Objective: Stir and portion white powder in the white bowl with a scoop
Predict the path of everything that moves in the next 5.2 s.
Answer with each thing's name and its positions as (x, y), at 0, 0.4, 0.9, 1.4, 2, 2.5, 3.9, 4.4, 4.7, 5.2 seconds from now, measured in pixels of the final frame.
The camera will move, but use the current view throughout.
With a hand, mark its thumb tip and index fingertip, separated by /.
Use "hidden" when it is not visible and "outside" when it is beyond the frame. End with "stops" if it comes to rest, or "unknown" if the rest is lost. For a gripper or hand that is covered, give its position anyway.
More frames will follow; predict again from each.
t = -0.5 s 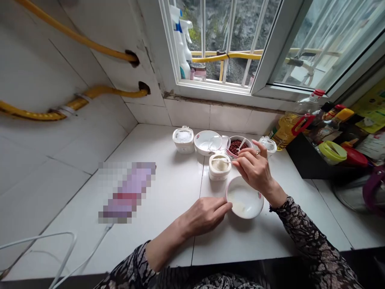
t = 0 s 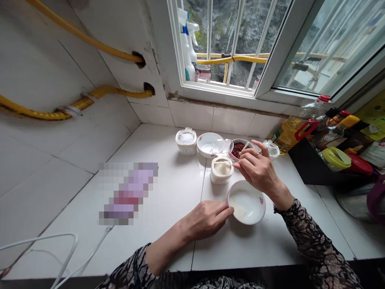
small white plastic scoop: (231, 165) (229, 166) (231, 167) (239, 169) (242, 194) (246, 196) (250, 192) (246, 195) (249, 194) (244, 167)
right hand: (233, 163)/(239, 170) (230, 164)/(235, 171) (236, 161)/(240, 170) (250, 166)/(252, 177) (247, 190)/(250, 199) (256, 186)/(258, 200) (257, 182)/(261, 194) (252, 185)/(254, 197) (257, 182)/(261, 197) (255, 156)/(256, 171)

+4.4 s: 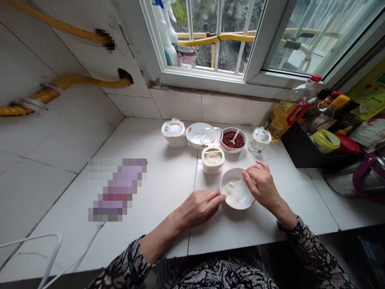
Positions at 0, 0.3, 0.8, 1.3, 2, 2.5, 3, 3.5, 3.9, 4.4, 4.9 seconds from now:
small white plastic scoop: (238, 182) (240, 180) (233, 155) (225, 153) (233, 182) (238, 178) (234, 151) (231, 155) (240, 180) (240, 182) (240, 175)
right hand: (243, 172)/(246, 183) (248, 169)/(252, 183) (244, 143)/(246, 158) (235, 148)/(236, 158) (236, 172)/(239, 183) (246, 165)/(248, 180) (246, 139)/(245, 155) (245, 146)/(245, 158) (242, 173)/(247, 183) (248, 167)/(252, 182) (248, 161)/(250, 176)

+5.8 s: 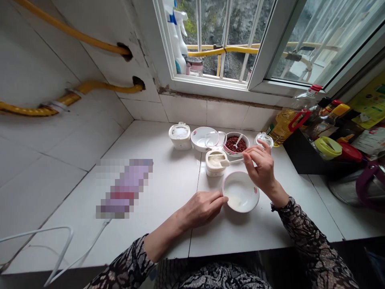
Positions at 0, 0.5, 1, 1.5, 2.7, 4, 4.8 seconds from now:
small white plastic scoop: (233, 161) (237, 190) (243, 183) (244, 181) (242, 180) (241, 164) (243, 168)
right hand: (245, 153)/(245, 166) (239, 179)/(243, 190) (251, 170)/(253, 185) (253, 167)/(254, 182) (250, 171)/(251, 183) (253, 152)/(251, 167) (257, 159)/(255, 172)

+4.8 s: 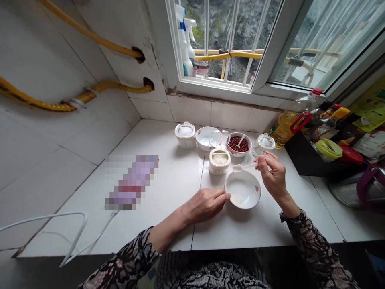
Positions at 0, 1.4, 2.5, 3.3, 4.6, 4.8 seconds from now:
small white plastic scoop: (245, 166) (244, 177) (234, 155) (240, 183) stops
right hand: (258, 158)/(257, 171) (254, 165)/(249, 174) (247, 153)/(245, 162) (246, 174)/(248, 185) (248, 171)/(248, 182) (248, 171)/(248, 183)

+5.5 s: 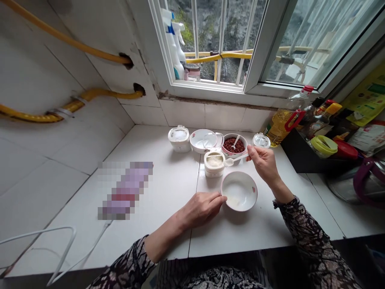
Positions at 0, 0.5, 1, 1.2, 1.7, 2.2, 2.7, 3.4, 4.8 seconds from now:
small white plastic scoop: (237, 159) (227, 156) (233, 192) (236, 188) (238, 182) (238, 181) (241, 171) (232, 156) (240, 180)
right hand: (247, 144)/(247, 160) (232, 155)/(234, 164) (234, 180)/(240, 190) (235, 178)/(242, 188) (239, 172)/(245, 183) (242, 168)/(247, 181) (248, 159)/(250, 174) (243, 156)/(242, 164) (242, 163)/(246, 178)

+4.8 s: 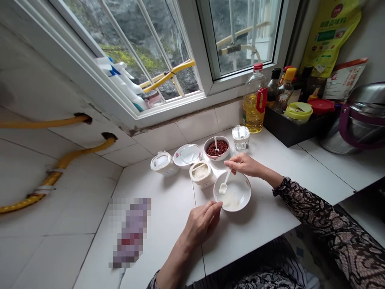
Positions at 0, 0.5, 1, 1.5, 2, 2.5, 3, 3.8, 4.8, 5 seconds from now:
small white plastic scoop: (227, 179) (223, 169) (208, 168) (222, 170) (224, 185) (226, 190) (227, 183) (225, 179) (206, 168) (206, 166)
right hand: (222, 163)/(234, 175) (223, 154)/(232, 167) (210, 168)/(215, 170) (225, 160)/(234, 169) (221, 176)/(234, 182) (220, 181)/(231, 188) (223, 171)/(237, 177) (225, 168)/(236, 175) (208, 167)/(216, 171) (211, 166)/(217, 170)

